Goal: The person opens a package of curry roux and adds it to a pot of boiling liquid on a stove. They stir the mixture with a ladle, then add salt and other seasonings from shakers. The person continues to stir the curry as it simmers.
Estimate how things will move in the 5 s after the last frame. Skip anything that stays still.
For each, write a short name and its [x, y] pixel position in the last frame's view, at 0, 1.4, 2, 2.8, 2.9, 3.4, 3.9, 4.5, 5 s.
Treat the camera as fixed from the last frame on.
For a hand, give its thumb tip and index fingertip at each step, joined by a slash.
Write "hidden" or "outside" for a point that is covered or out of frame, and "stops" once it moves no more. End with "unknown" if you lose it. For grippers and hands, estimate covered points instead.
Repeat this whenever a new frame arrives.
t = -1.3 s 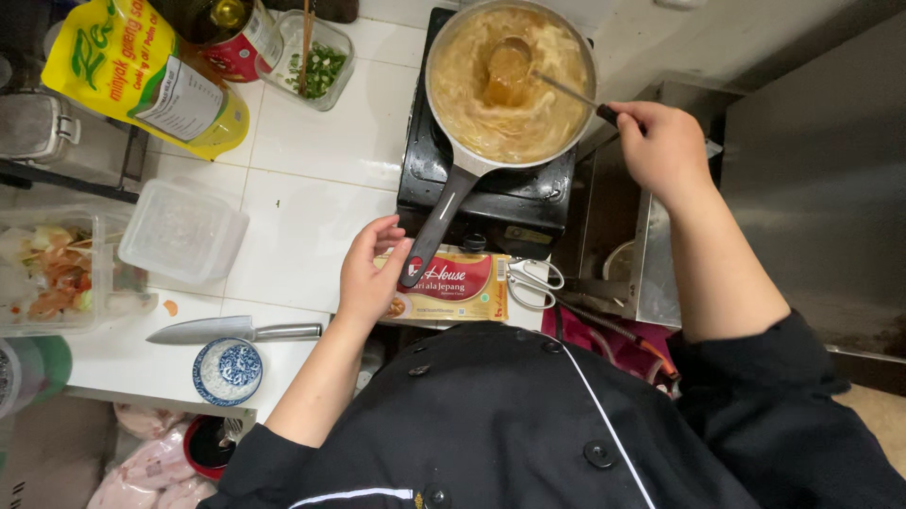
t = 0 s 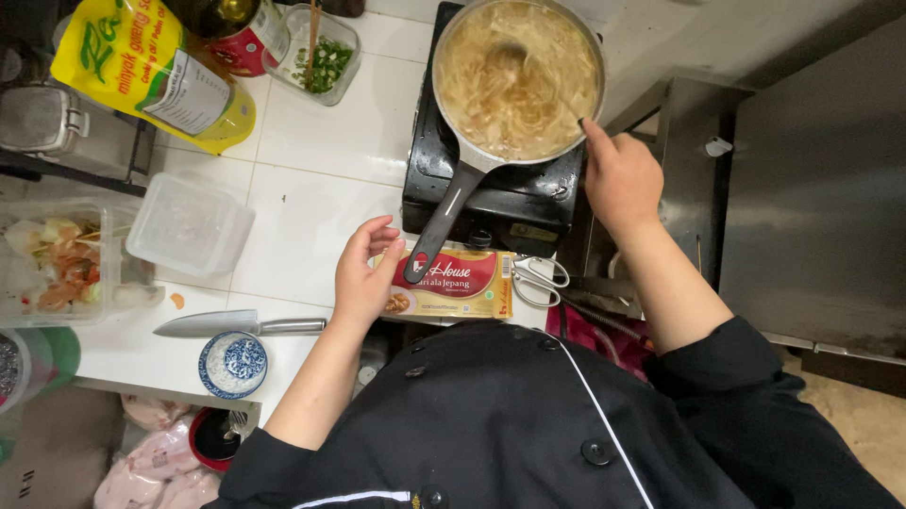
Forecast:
metal ladle with black handle: [549, 89] [606, 44] [606, 83] [570, 132] [563, 135] [561, 119] [563, 110] [518, 127] [519, 90]
right hand: [589, 147]/[585, 124] [669, 115]/[649, 82] [665, 128]/[647, 94] [637, 128]/[620, 121] [632, 125]/[617, 121] [632, 134]/[624, 117] [635, 182]/[629, 153] [565, 195]/[559, 168] [578, 157]/[558, 122]

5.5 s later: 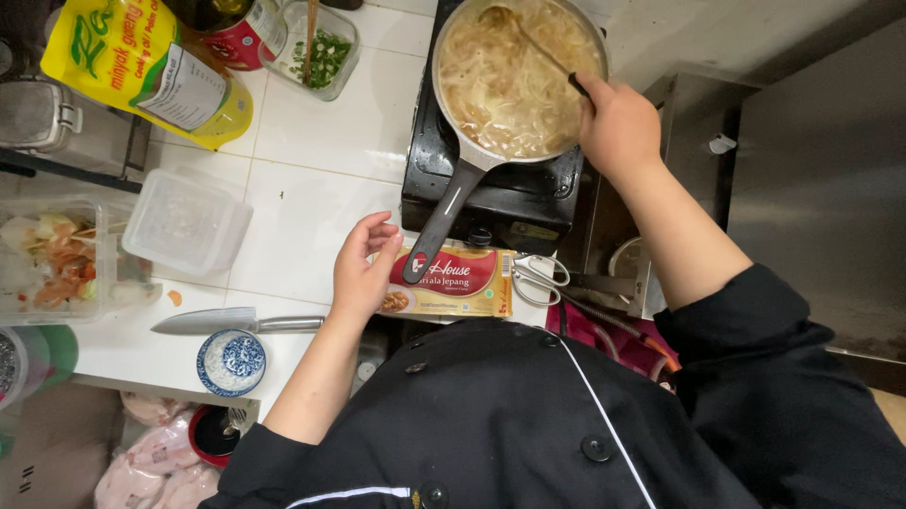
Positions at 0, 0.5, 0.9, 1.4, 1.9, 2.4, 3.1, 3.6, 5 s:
metal ladle with black handle: [541, 51] [581, 33] [603, 69] [590, 116] [556, 149] [549, 121] [565, 36] [538, 90] [598, 61]
left hand: [398, 239]/[389, 215] [396, 237]/[387, 214] [397, 238]/[387, 214] [395, 237]/[387, 214] [403, 233]/[395, 210] [398, 237]/[389, 215] [380, 244]/[370, 221] stops
right hand: [587, 101]/[580, 77] [630, 92]/[625, 70] [641, 123]/[638, 100] [656, 138]/[648, 122] [620, 216]/[611, 194] [602, 187]/[595, 165] [612, 89]/[605, 72] [585, 98]/[578, 90] [648, 98]/[640, 80]

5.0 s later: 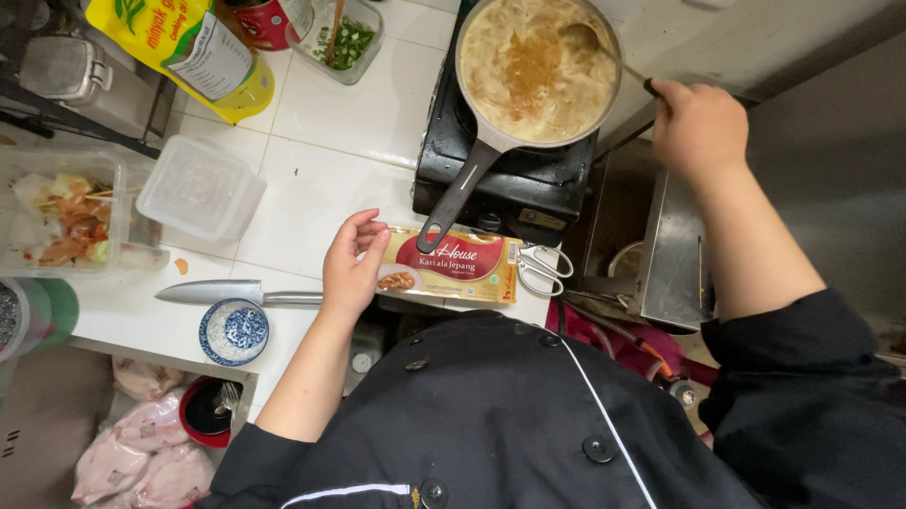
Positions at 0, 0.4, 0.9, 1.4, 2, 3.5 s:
metal ladle with black handle: [617, 62] [609, 80] [626, 22] [575, 32] [547, 97] [600, 143]
left hand: [385, 234]/[377, 213] [385, 234]/[377, 211] [386, 235]/[378, 212] [387, 234]/[379, 212] [385, 236]/[378, 214] [422, 287]/[410, 260]
right hand: [664, 103]/[657, 84] [682, 84]/[671, 76] [693, 72]/[684, 52] [618, 93]/[612, 65] [597, 99]/[591, 94] [638, 181]/[657, 153]

